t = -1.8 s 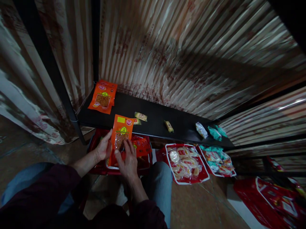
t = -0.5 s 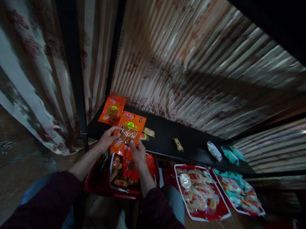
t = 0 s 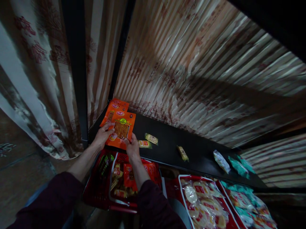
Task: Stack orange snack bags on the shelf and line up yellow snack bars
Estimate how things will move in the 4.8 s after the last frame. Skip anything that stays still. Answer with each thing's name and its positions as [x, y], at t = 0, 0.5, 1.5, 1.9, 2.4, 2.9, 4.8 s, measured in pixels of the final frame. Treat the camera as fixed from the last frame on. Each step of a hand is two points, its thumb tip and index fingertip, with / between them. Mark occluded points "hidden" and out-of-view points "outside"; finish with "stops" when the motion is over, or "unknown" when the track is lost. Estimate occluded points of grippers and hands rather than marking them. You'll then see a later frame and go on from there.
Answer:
orange snack bag: [121, 129] [116, 119] [115, 118] [114, 118] [113, 118] [113, 118] [110, 119]
left hand: [116, 129]/[115, 125] [109, 125]/[109, 120] [108, 130]/[109, 122] stops

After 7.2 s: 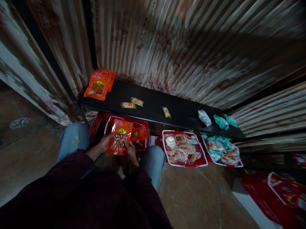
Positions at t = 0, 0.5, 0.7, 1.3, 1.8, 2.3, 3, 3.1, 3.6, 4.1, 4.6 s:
orange snack bag: [120, 137] [119, 133] [121, 130] [120, 120] [113, 114] [113, 114] [112, 113] [110, 111] [107, 106] [103, 100] [109, 100]
left hand: [116, 135]/[117, 134] [115, 127]/[115, 128] [119, 125]/[117, 122] [118, 117]/[120, 114] [110, 114]/[117, 117] [108, 114]/[114, 114] [104, 110]/[111, 110] [104, 109]/[110, 109] [99, 104]/[106, 103] [95, 100]/[105, 100] [107, 106]/[107, 101]
right hand: [126, 142]/[125, 141] [123, 139]/[122, 136] [125, 137]/[124, 133] [119, 124]/[120, 120] [110, 124]/[110, 118] [116, 122]/[124, 115] [117, 119]/[125, 111] [116, 117]/[124, 110] [115, 109]/[119, 103] [99, 111]/[109, 102] [106, 112]/[103, 105]

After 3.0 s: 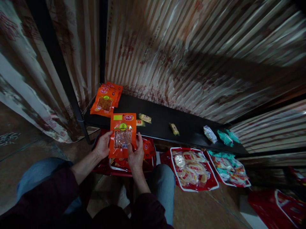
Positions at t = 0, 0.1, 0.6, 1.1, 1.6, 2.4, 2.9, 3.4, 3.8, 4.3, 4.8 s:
orange snack bag: [123, 135] [121, 134] [117, 128] [115, 122] [122, 122] [120, 115] [112, 107] [107, 102] stops
left hand: [115, 132]/[121, 131] [114, 131]/[121, 130] [110, 125]/[117, 123] [108, 123]/[117, 122] [120, 131]/[119, 123] [113, 114]/[111, 108] [102, 106]/[103, 102] [101, 105]/[101, 102] [101, 106]/[102, 104] [104, 110]/[103, 105] [102, 109]/[102, 104]
right hand: [130, 144]/[138, 133] [129, 142]/[137, 132] [128, 132]/[131, 124] [112, 136]/[121, 123] [119, 137]/[116, 128] [126, 120]/[123, 119] [117, 111]/[115, 111] [112, 107]/[112, 110] [111, 108]/[112, 109] [111, 109]/[115, 107] [111, 109]/[115, 109]

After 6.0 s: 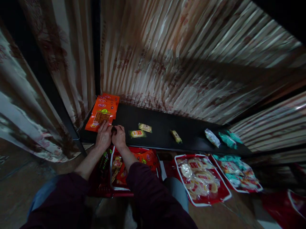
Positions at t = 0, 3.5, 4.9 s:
orange snack bag: [139, 164] [139, 169] [128, 155]
left hand: [109, 131]/[113, 126] [130, 176]/[132, 170] [123, 154]/[125, 146]
right hand: [115, 131]/[113, 126] [139, 177]/[139, 176] [126, 162]/[125, 152]

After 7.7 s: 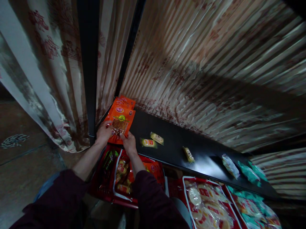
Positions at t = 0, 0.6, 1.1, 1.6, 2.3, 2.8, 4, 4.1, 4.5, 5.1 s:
orange snack bag: [149, 170] [149, 170] [149, 170] [149, 170] [149, 170] [149, 170] [149, 174] [148, 174] [146, 173] [146, 179]
left hand: [111, 126]/[112, 123] [110, 125]/[110, 119] [112, 128]/[112, 121] [112, 128]/[113, 119] [115, 130]/[116, 121] [123, 136]/[123, 126] [136, 183]/[136, 181] unknown
right hand: [121, 133]/[120, 132] [120, 129]/[123, 126] [119, 131]/[124, 124] [117, 130]/[122, 122] [119, 133]/[123, 125] [122, 146]/[123, 137] unknown

